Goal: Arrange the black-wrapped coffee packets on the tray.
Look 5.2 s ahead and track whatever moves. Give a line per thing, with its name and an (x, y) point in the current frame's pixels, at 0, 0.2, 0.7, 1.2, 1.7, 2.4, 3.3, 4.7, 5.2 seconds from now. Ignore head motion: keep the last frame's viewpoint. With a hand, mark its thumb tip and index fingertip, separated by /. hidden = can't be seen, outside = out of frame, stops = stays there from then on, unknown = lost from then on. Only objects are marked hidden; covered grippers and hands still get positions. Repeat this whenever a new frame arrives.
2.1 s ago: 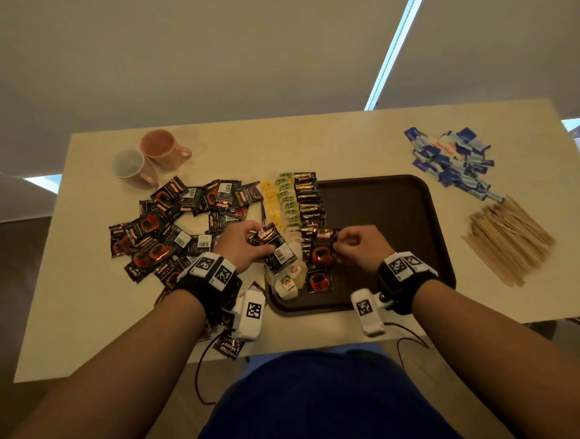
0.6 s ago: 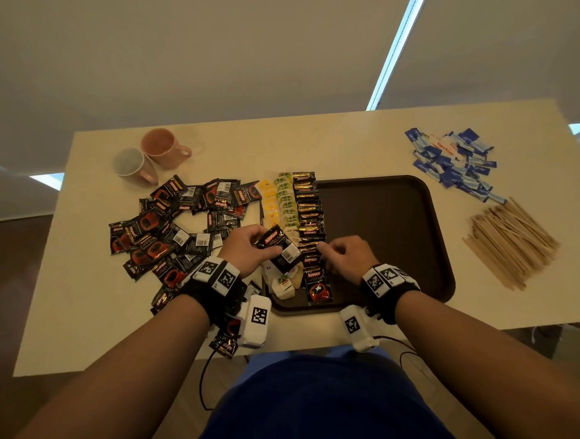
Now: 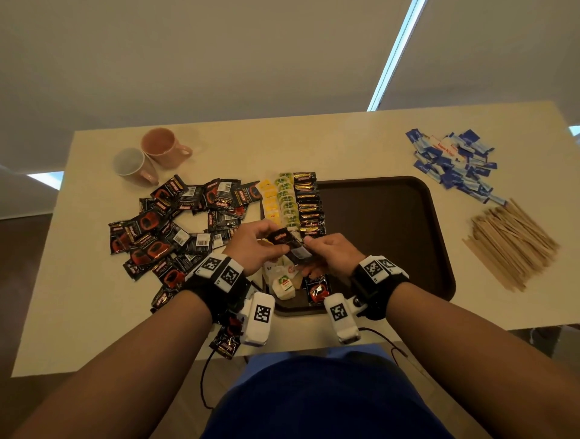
black coffee packet: (291, 245) (297, 255) (303, 253) (320, 285) (321, 285) (318, 285) hidden (317, 290) (317, 290)
bunch of black coffee packets: hidden hidden hidden hidden hidden hidden (203, 306) (207, 272) (207, 264)
black coffee packet: hidden hidden hidden hidden hidden hidden (230, 333) (221, 291) (215, 283)
left hand: (285, 250)/(285, 237) (288, 256)/(293, 241) (292, 247)/(294, 244) (275, 245)/(279, 241) (273, 243)/(276, 239) (274, 244)/(277, 240) (205, 314)/(184, 286) (214, 279)/(187, 260) (216, 266)/(197, 253)
right hand: (303, 239)/(296, 254) (301, 254)/(292, 251) (313, 260)/(314, 260) (328, 293)/(333, 286) (324, 279)/(331, 280) (330, 282)/(332, 276) (236, 307)/(241, 291) (221, 283)/(225, 258) (217, 275)/(215, 257)

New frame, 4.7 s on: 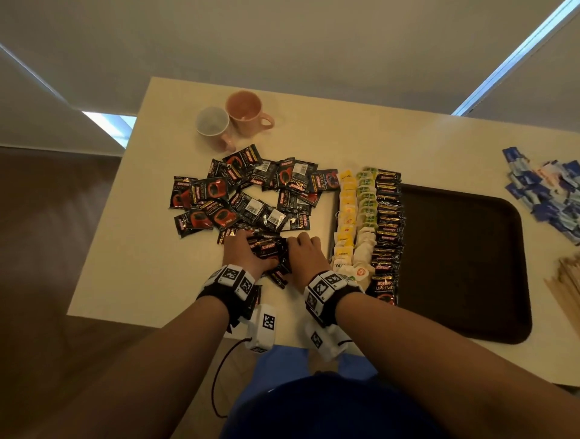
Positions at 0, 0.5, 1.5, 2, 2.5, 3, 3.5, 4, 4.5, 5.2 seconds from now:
bunch of black coffee packets: (270, 253) (273, 246) (265, 240) (263, 228) (273, 220) (295, 211) (310, 212) (332, 206) (383, 200) (374, 193)
black coffee packet: (279, 276) (281, 261) (302, 252) stops
small bunch of black coffee packets: (304, 181) (304, 181) (293, 178) (290, 182) (321, 170) (336, 192) (330, 194) hidden hidden hidden
black coffee packet: hidden hidden hidden hidden (316, 121) (344, 147) (338, 156) (388, 163) (442, 143) (413, 162)
left hand: (277, 263)/(250, 237) (281, 250)/(262, 232) (261, 236)/(246, 218) (261, 226)/(244, 202) (280, 209)/(252, 188) (292, 201)/(286, 185) (325, 206)/(308, 187) (347, 207)/(321, 180) (404, 196)/(369, 180) (389, 190)/(365, 169)
right hand: (283, 269)/(290, 244) (286, 261)/(284, 241) (285, 222)/(291, 168) (301, 187)/(291, 170) (323, 162)/(326, 139) (336, 186)/(341, 176) (333, 191)/(335, 185) (391, 172)/(390, 172) (444, 154)/(445, 150) (425, 166)/(429, 146)

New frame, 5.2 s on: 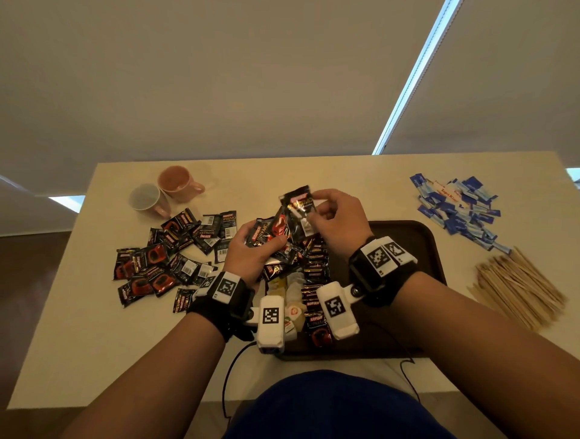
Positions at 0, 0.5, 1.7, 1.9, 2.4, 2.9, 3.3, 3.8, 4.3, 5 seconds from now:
bunch of black coffee packets: (276, 241) (277, 241) (285, 229) (287, 228) (288, 230) (288, 230) (287, 231) (286, 231) (283, 235) (287, 231)
black coffee packet: (300, 211) (289, 219) (336, 216) (335, 225) (332, 229) (332, 230) (331, 227) hidden hidden (330, 216)
black coffee packet: hidden hidden (307, 189) (313, 183) (312, 186) (313, 186) (313, 187) (313, 189) (338, 195) (348, 220)
left hand: (286, 237)/(267, 221) (288, 238)/(271, 219) (289, 221)/(266, 208) (295, 218)/(268, 207) (294, 219)/(266, 212) (293, 221)/(268, 212) (292, 223)/(264, 211) (298, 220)/(272, 211) (295, 225)/(268, 218) (299, 222)/(274, 214)
right hand: (309, 213)/(311, 195) (295, 221)/(296, 211) (347, 213)/(346, 210) (344, 220)/(343, 219) (341, 225)/(343, 225) (343, 227)/(344, 229) (343, 223)/(343, 226) (304, 212)/(312, 213) (336, 207)/(338, 205) (347, 225)/(344, 219)

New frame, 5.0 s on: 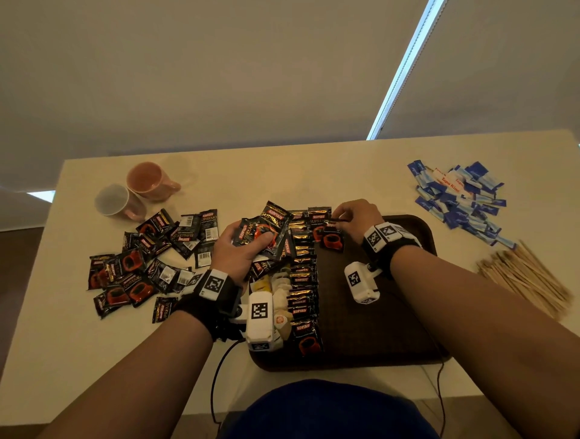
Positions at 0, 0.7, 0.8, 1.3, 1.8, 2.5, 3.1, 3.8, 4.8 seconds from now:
bunch of black coffee packets: (266, 239) (264, 238) (264, 238) (264, 239) (271, 242) (274, 241) (276, 244) (265, 245) (266, 244)
black coffee packet: (329, 234) (322, 231) (322, 230) (320, 232) (322, 219) stops
black coffee packet: (273, 220) (271, 219) (270, 219) (270, 220) (277, 220) (288, 218) (292, 216) (328, 242) (323, 236)
left hand: (277, 231)/(253, 218) (276, 231)/(253, 219) (274, 231)/(252, 219) (275, 233)/(252, 220) (283, 232)/(262, 217) (288, 240)/(266, 219) (291, 239)/(272, 211) (268, 245)/(257, 223) (270, 244)/(258, 223)
right hand: (336, 224)/(333, 217) (325, 218)/(324, 213) (326, 217)/(324, 212) (321, 218)/(326, 209) (286, 212)/(291, 213) (300, 211)/(304, 206) (304, 206)/(307, 204) (333, 230)/(335, 225) (326, 221)/(334, 215)

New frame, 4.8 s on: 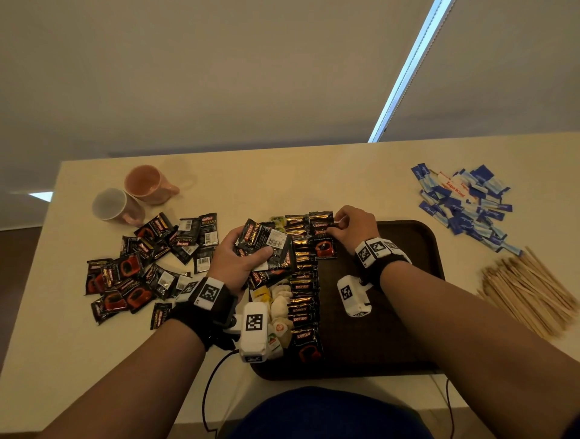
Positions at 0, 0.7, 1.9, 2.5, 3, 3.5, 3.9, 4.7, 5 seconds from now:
bunch of black coffee packets: (266, 251) (267, 263) (270, 260) (271, 259) (270, 258) (271, 256) stops
black coffee packet: (265, 237) (261, 270) (328, 252) (327, 256) (326, 256) (326, 259) hidden hidden hidden
black coffee packet: hidden hidden (277, 258) (276, 258) (276, 256) (276, 256) (280, 254) (296, 244) (302, 228)
left hand: (270, 252)/(258, 229) (283, 256)/(265, 231) (277, 250)/(256, 231) (279, 252)/(260, 230) (276, 248)/(255, 226) (277, 247)/(255, 225) (285, 247)/(266, 228) (278, 256)/(267, 233) (278, 256)/(265, 232)
right hand: (327, 226)/(336, 220) (280, 251)/(281, 227) (338, 252)/(338, 245) (339, 257)/(339, 253) (335, 244)/(343, 236) (337, 233)/(340, 231) (285, 247)/(287, 232) (288, 259)/(291, 228) (314, 230)/(305, 231)

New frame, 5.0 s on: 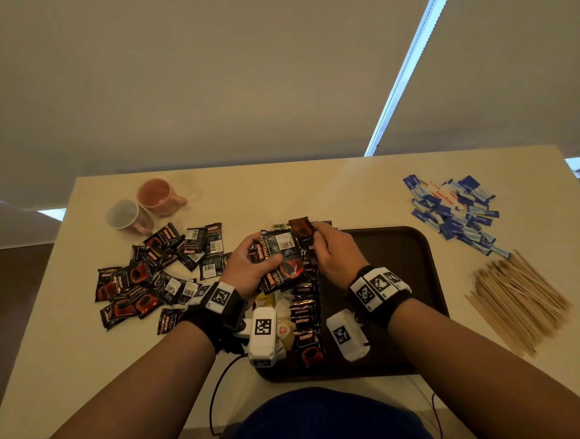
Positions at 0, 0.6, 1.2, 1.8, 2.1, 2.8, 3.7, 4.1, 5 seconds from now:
black coffee packet: (303, 232) (342, 251) (336, 250) (330, 270) (327, 267) hidden (326, 262) (326, 262) hidden
black coffee packet: (277, 243) (273, 241) (273, 241) (271, 239) (268, 240) (274, 242) (320, 234) (332, 270) hidden
left hand: (280, 258)/(269, 236) (275, 255)/(262, 234) (277, 255)/(264, 234) (274, 253)/(260, 232) (271, 254)/(258, 234) (281, 253)/(269, 232) (278, 273)/(267, 246) (275, 273)/(263, 246) (284, 270)/(273, 244)
right hand: (314, 233)/(305, 234) (351, 245)/(343, 242) (350, 255)/(344, 246) (332, 261)/(327, 250) (324, 258)/(323, 244) (287, 244)/(282, 230) (332, 231)/(325, 237) (341, 270)/(338, 265) (284, 271)/(283, 246)

